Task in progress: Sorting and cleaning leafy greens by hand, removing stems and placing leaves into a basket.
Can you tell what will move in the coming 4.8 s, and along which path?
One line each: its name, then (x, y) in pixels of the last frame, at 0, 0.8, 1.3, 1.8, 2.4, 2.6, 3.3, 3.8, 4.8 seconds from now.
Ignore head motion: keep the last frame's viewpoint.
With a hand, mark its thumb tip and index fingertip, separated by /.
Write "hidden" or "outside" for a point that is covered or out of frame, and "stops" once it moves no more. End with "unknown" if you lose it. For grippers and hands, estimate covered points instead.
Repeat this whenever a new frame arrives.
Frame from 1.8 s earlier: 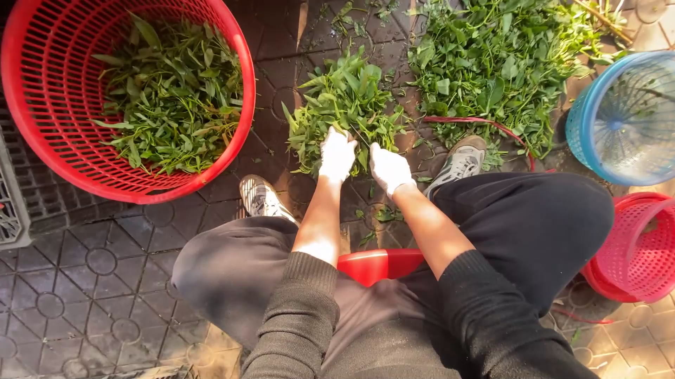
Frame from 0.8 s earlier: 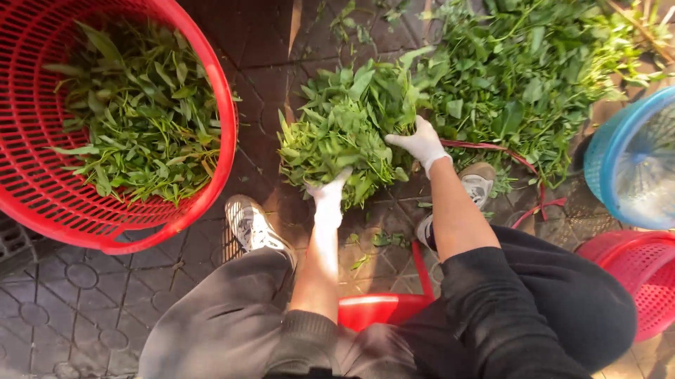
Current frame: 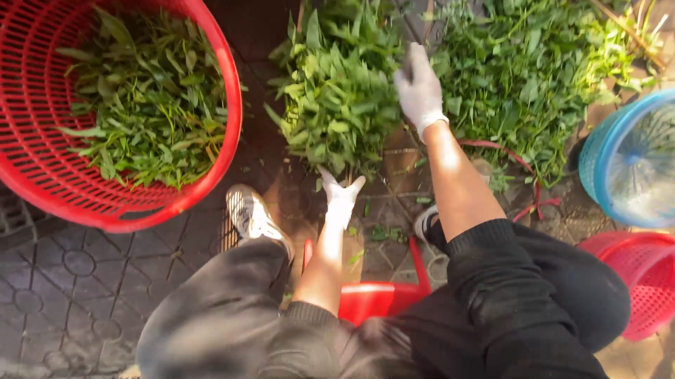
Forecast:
knife with brown handle: hidden (402, 174) (431, 184) (377, 214) (371, 185) (395, 183) (403, 210) (372, 210) (384, 175)
bunch of untrimmed leafy greens: (337, 95) (335, 111) stops
leafy green sprig: hidden (360, 170) (373, 166) (349, 179) hidden hidden hidden hidden hidden
leafy green sprig: hidden hidden hidden hidden (357, 151) (351, 160) (348, 160) (344, 194) hidden
left hand: (362, 175)/(317, 165) (296, 201)/(279, 172) (388, 170)/(385, 177) (363, 181)/(362, 194) (212, 159)/(155, 117) (256, 145)/(224, 110) (353, 166)/(352, 171) (360, 199)/(354, 208) (274, 188)/(253, 138)
right hand: (399, 71)/(410, 41) (387, 156)/(385, 155) (424, 172)/(415, 154) (369, 174)/(365, 157) (375, 152)/(376, 148) (379, 157)/(382, 152) (421, 176)/(385, 165) (376, 157)/(370, 161) (370, 155)/(375, 154)

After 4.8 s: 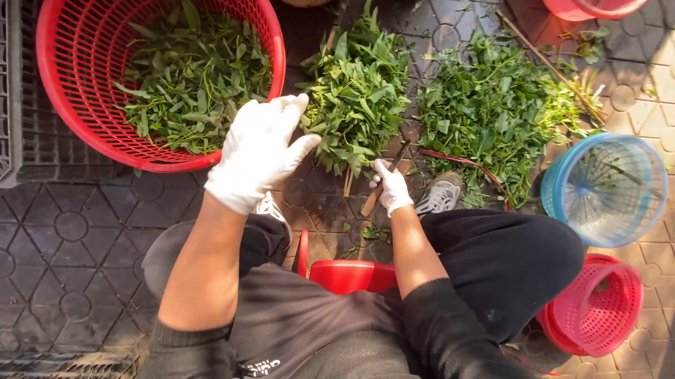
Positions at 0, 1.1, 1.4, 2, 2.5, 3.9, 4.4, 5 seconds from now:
knife with brown handle: (385, 179) (390, 200) (351, 189) (405, 181) (387, 202) (401, 178) (395, 189) (413, 188)
left hand: (316, 137)/(306, 98) (305, 120)/(301, 131) (269, 129)/(247, 95) (373, 170)/(381, 155) (371, 163)/(368, 164) (372, 169)/(366, 158) (354, 151)/(352, 140) (341, 168)/(338, 165)
right hand: (375, 159)/(378, 161) (414, 159)/(401, 162) (357, 188)/(356, 176) (384, 169)/(384, 165) (385, 165)/(381, 155) (420, 145)/(386, 138) (395, 160)/(393, 136) (446, 144)/(439, 142)

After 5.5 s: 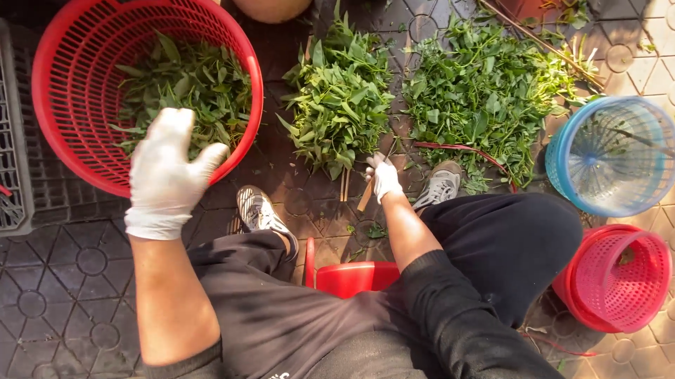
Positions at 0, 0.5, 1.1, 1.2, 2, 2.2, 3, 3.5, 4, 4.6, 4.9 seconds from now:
knife with brown handle: (373, 181) (370, 184) (366, 187) (365, 188) hidden hidden hidden (394, 164) (388, 176) (391, 185) (370, 171)
bunch of untrimmed leafy greens: (340, 100) (340, 90) (344, 106) (342, 90) (338, 79) stops
leafy green sprig: hidden hidden hidden hidden hidden hidden (350, 162) (355, 165) (346, 157) (228, 95) hidden
left hand: (221, 149)/(189, 113) (328, 110)/(304, 121) (338, 165)/(311, 162) (333, 147)/(307, 140) (307, 151)/(288, 125) (302, 156)/(289, 119) (307, 170)/(300, 141) (355, 148)/(355, 138) (357, 160)/(352, 166) (256, 129)/(229, 110) (208, 139)/(174, 113)
right hand: (375, 153)/(376, 153) (378, 121)/(386, 115) (363, 150)/(384, 164) (371, 146)/(380, 144) (381, 157)/(383, 160) (363, 170)/(367, 166) (356, 171)/(365, 167) (377, 140)/(379, 143) (409, 136)/(372, 141) (413, 143)/(398, 150) (364, 164)/(364, 170)

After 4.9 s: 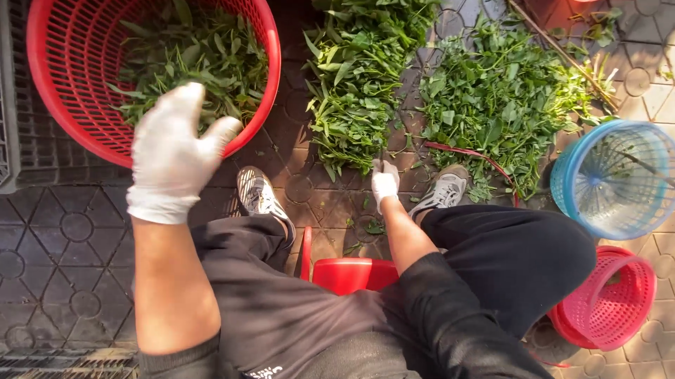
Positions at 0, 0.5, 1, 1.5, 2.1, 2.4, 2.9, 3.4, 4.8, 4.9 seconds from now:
knife with brown handle: (382, 168) (401, 175) (397, 195) (400, 177) (376, 168) (411, 146) (406, 160) hidden (402, 181) (395, 185)
leafy green sprig: (361, 160) (351, 155) (366, 144) (350, 181) (336, 159) (353, 161) (364, 161) (210, 67) hidden hidden
left hand: (232, 122)/(198, 89) (334, 128)/(331, 124) (367, 147)/(364, 153) (363, 149)/(368, 158) (342, 119)/(353, 124) (371, 140)/(371, 142) (367, 133)/(364, 138) (199, 65)/(132, 37) (346, 141)/(346, 137) (339, 141)/(336, 143)
right hand: (376, 160)/(375, 166) (383, 151)/(382, 148) (407, 141)/(389, 139) (445, 134)/(420, 137) (344, 159)/(346, 146) (404, 130)/(401, 128) (378, 155)/(383, 145) (416, 166)/(414, 159) (380, 158)/(382, 153) (374, 160)/(376, 158)

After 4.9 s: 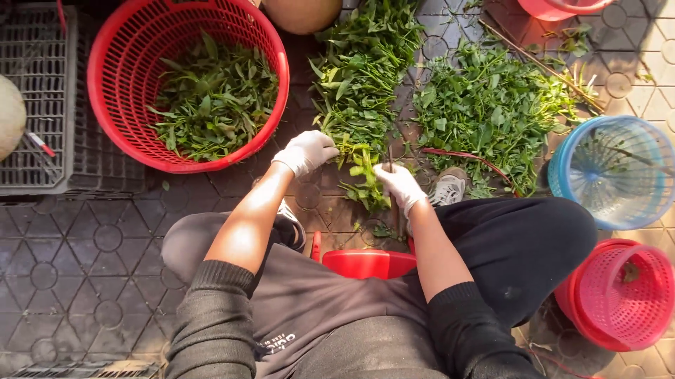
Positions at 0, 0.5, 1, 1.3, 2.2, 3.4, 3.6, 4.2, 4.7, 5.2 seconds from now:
knife with brown handle: (392, 189) (389, 171) (394, 158) (397, 152) (391, 183) (411, 169) (384, 168) hidden hidden (384, 194)
leafy green sprig: hidden hidden hidden (380, 156) (358, 146) hidden hidden hidden hidden hidden
leafy green sprig: hidden hidden hidden hidden hidden (383, 166) (362, 144) hidden hidden hidden
leafy green sprig: hidden hidden hidden hidden hidden hidden hidden hidden (355, 194) (369, 161)
left hand: (338, 151)/(336, 154) (343, 171)/(342, 165) (312, 173)/(311, 147) (323, 172)/(321, 149) (361, 150)/(356, 151) (316, 137)/(307, 105) (364, 153)/(352, 129) (241, 102)/(202, 59) (304, 126)/(284, 93) (368, 171)/(362, 167)
right hand: (372, 168)/(374, 168) (374, 142)/(374, 139) (414, 165)/(421, 162) (382, 155)/(386, 154) (386, 140)/(381, 141) (386, 167)/(394, 167) (360, 151)/(365, 146) (377, 183)/(380, 183) (353, 186)/(361, 178) (374, 160)/(378, 160)

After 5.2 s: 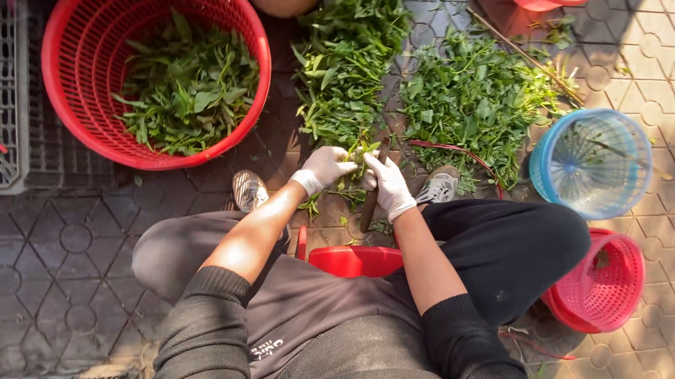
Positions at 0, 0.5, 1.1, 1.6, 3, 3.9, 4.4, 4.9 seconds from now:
knife with brown handle: (374, 189) (376, 185) (355, 205) (342, 218) (379, 214) (374, 181) (386, 205) (376, 203)
leafy green sprig: (359, 156) (332, 149) (228, 74) hidden hidden hidden hidden hidden
leafy green sprig: hidden hidden hidden hidden (346, 194) (335, 134) (232, 66) hidden
left hand: (358, 166)/(351, 161) (332, 150)/(330, 148) (245, 98)/(191, 48) (284, 102)/(258, 67) (238, 94)/(194, 57) (347, 135)/(348, 137) (250, 92)/(207, 50) (303, 122)/(287, 98)
right hand: (364, 155)/(368, 155) (377, 135)/(357, 154) (375, 154)/(378, 163) (316, 197)/(310, 190) (350, 211)/(349, 212) (381, 132)/(362, 133) (411, 163)/(402, 171) (365, 175)/(364, 175)

